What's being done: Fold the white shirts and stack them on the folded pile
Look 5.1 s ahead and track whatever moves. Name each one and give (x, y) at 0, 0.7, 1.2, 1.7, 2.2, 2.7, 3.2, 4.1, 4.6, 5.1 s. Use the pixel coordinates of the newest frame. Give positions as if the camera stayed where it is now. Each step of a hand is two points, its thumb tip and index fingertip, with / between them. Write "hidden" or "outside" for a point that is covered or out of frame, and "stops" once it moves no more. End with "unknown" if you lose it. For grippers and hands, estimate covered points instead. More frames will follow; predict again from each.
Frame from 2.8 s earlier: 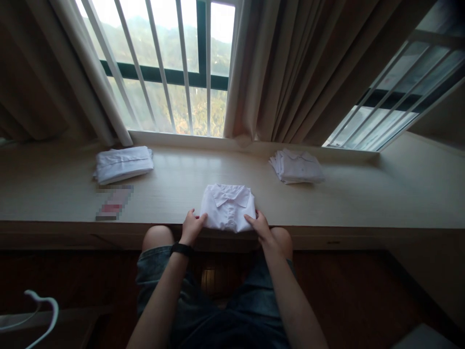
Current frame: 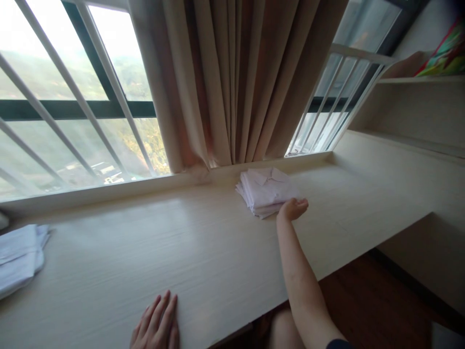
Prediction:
white long-sleeved shirt with pocket: (16, 254) (16, 254) (16, 254) (16, 254) (16, 254) (16, 254) outside outside (137, 185) (168, 203)
left hand: (173, 325)/(177, 296) (175, 342)/(178, 308) outside outside outside/(22, 302) unknown
right hand: (292, 196)/(298, 190) (222, 285)/(218, 268) unknown

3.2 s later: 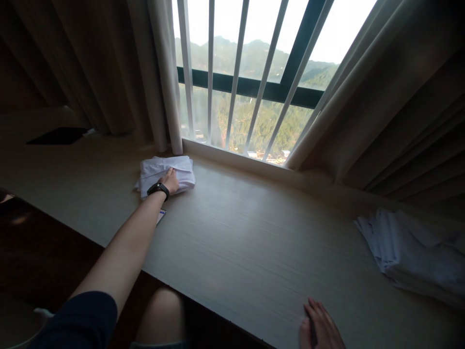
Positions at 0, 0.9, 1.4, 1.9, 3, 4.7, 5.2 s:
white long-sleeved shirt with pocket: (168, 174) (214, 122) (332, 167) (347, 199) (298, 326) (211, 282) (268, 240)
right hand: (304, 322)/(302, 304) (305, 325)/(304, 307) outside unknown

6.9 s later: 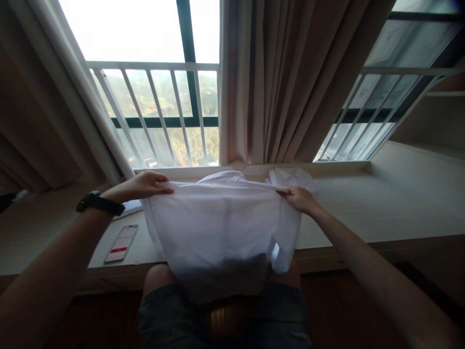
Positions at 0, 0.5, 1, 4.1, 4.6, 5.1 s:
white long-sleeved shirt with pocket: (222, 233) (229, 141) (231, 224) (233, 155) (230, 161) (227, 167)
right hand: (276, 192)/(276, 194) (353, 32)/(350, 29) (257, 177)/(268, 178) (351, 63)/(337, 71) unknown

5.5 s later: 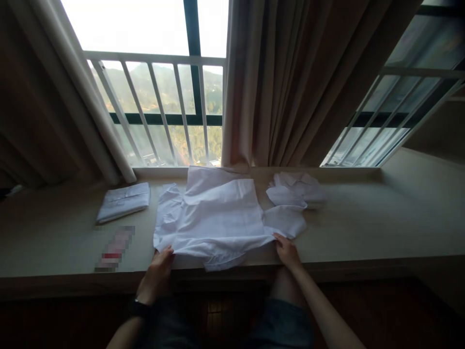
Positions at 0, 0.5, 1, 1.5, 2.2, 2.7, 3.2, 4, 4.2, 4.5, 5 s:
white long-sleeved shirt with pocket: (222, 215) (216, 226) (218, 225) (220, 223) (219, 225) (219, 227) (208, 223) (206, 233) (206, 229) stops
left hand: (173, 256)/(177, 250) (164, 276)/(165, 266) (206, 240)/(206, 229) (208, 247)/(206, 231) unknown
right hand: (273, 241)/(272, 236) (279, 265)/(277, 253) unknown

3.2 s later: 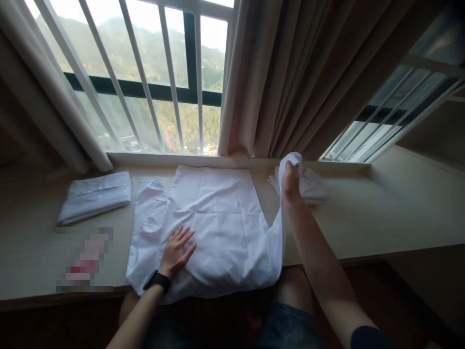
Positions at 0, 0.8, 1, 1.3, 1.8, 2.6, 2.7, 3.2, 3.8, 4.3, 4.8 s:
white long-sleeved shirt with pocket: (212, 231) (202, 233) (202, 230) (205, 230) (207, 230) (206, 231) (205, 231) (204, 233) (203, 234) (204, 230) (204, 230)
left hand: (196, 245)/(196, 232) (193, 248)/(198, 232) (193, 247)/(198, 233) (194, 247)/(198, 234) (196, 248)/(197, 234) (196, 248)/(198, 234) (196, 248)/(198, 235) (208, 205)/(204, 196) (202, 179)/(201, 181) (212, 171)/(210, 174) (209, 172)/(207, 172)
right hand: (288, 160)/(281, 160) (201, 181)/(206, 184) (222, 185)/(220, 187) (256, 238)/(259, 229) (256, 267)/(256, 271) (256, 288)/(250, 304) (252, 292)/(248, 312) (261, 225)/(259, 218) (256, 215)/(255, 216) stops

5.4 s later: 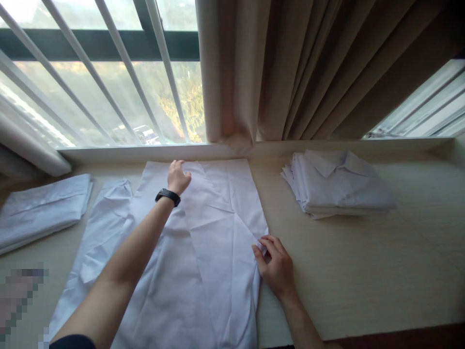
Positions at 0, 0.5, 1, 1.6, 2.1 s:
white long-sleeved shirt with pocket: (183, 257) (172, 274) (172, 277) (172, 276) (169, 274)
left hand: (189, 174)/(185, 162) outside/(209, 311) outside outside outside
right hand: (255, 246)/(256, 243) (259, 249)/(256, 245) (259, 248)/(257, 248) (225, 211)/(226, 211) (217, 203)/(221, 203)

